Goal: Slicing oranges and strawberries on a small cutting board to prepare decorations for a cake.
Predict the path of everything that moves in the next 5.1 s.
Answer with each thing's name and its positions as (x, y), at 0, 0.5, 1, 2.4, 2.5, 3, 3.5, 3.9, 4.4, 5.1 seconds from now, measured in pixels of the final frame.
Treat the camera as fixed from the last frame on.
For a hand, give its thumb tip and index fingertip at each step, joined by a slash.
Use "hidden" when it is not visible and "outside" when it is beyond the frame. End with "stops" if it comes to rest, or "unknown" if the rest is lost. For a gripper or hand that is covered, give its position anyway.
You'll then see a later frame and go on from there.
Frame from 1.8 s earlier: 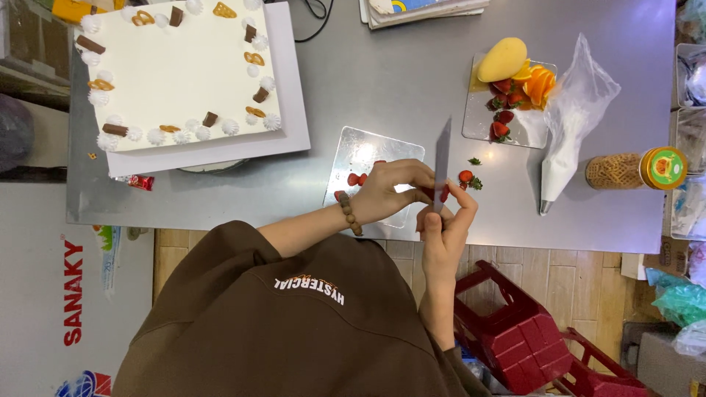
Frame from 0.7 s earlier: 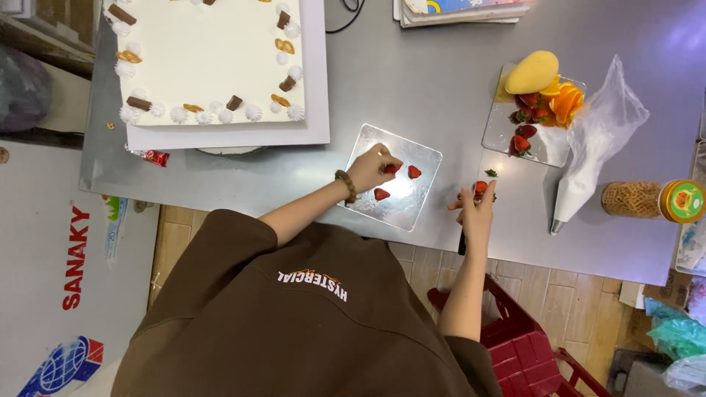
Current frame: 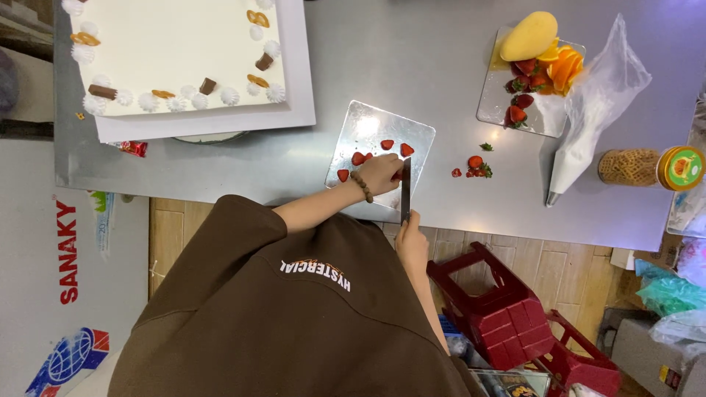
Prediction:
knife with black handle: (406, 198) (404, 191) (403, 180) (479, 214) (482, 202) (482, 188) (509, 215) (520, 229) (536, 232) (416, 216)
strawberry: (398, 174) (398, 175) (393, 168) (393, 157) stops
strawberry: hidden hidden hidden (487, 145) (461, 174) (439, 190) (460, 205) (476, 229) (442, 200) (431, 193)
left hand: (398, 179)/(397, 173) (399, 178)/(397, 174) (380, 171)/(385, 166) (483, 151)/(494, 138) (455, 179)/(468, 170) (440, 181)/(446, 177) (472, 163)/(475, 155) (467, 210)/(486, 199) (434, 221)/(462, 193) (421, 198)/(437, 182)
right hand: (404, 223)/(411, 212) (402, 213)/(408, 203) (400, 202)/(412, 176) (458, 210)/(455, 213) (467, 199)/(465, 193) (453, 186)/(466, 176) (458, 209)/(505, 200) (489, 249)/(517, 206) (534, 267)/(526, 198) (407, 241)/(454, 202)

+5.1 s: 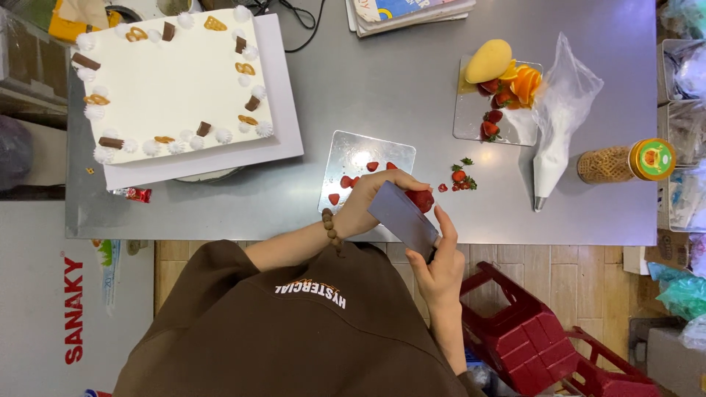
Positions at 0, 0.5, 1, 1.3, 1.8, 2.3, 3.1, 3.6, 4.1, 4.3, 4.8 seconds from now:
knife with black handle: (410, 224) (407, 219) (406, 218) (399, 209) (453, 174) (342, 210) (364, 196) (363, 193) (358, 179) (362, 177) (432, 201)
strawberry: (420, 200) (423, 208) (422, 216) (381, 192) (330, 162) (306, 195) (351, 185) (354, 185) (351, 185) (350, 184) (359, 161)
cut strawberry halves: (352, 182) (352, 182) (352, 182) (352, 182) (352, 182) (349, 188) (383, 169) stops
strawberry top slice: hidden hidden (425, 218) (416, 206) (454, 180) (469, 164) stops
left hand: (413, 205)/(424, 189) (411, 209)/(423, 197) (407, 222)/(423, 207) (396, 206)/(404, 198) (328, 162)/(336, 155) (312, 194)/(311, 188) (356, 191)/(351, 185) (355, 190)/(352, 186) (344, 190)/(342, 185) (350, 200)/(344, 174) (358, 168)/(360, 153)
right hand: (405, 247)/(444, 207) (404, 246)/(444, 204) (405, 242)/(445, 202) (407, 236)/(425, 199) (443, 180)/(470, 168) (353, 227)/(356, 226) (369, 219)/(373, 216) (368, 216)/(373, 215) (362, 199)/(371, 185) (364, 197)/(370, 179) (421, 211)/(432, 202)

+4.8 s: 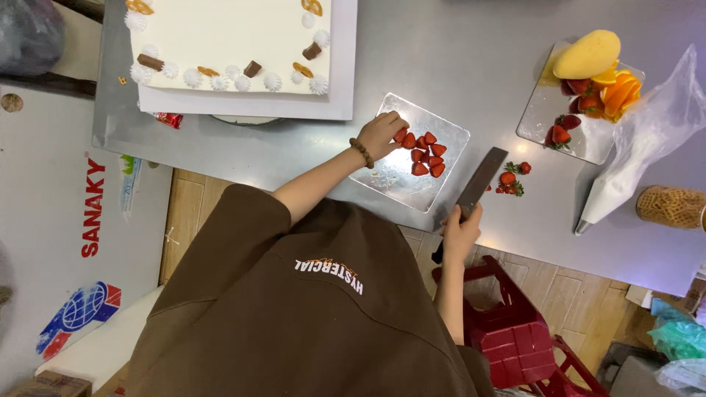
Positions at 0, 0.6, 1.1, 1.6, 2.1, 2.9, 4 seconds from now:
knife with black handle: (471, 198) (482, 222) (477, 241) (496, 248) (526, 200) (543, 241) (423, 192)
strawberry: (403, 137) (430, 136) hidden hidden hidden hidden hidden
strawberry: (569, 121) (569, 121) (554, 119) (539, 117) (503, 206) (527, 236) (441, 181)
green strawberry leaves: hidden hidden hidden hidden hidden (550, 171) (533, 229)
left hand: (400, 144)/(405, 129) (435, 124)/(462, 121) (564, 112)/(584, 107) (530, 128)/(548, 106) (492, 203)/(505, 199) (541, 178)/(538, 162) (431, 181)/(443, 167)
right hand: (456, 207)/(469, 199) (465, 232)/(477, 225) (461, 245)/(464, 245) (476, 246)/(484, 243) (507, 204)/(509, 193) (537, 257)/(550, 230) (422, 223)/(459, 185)

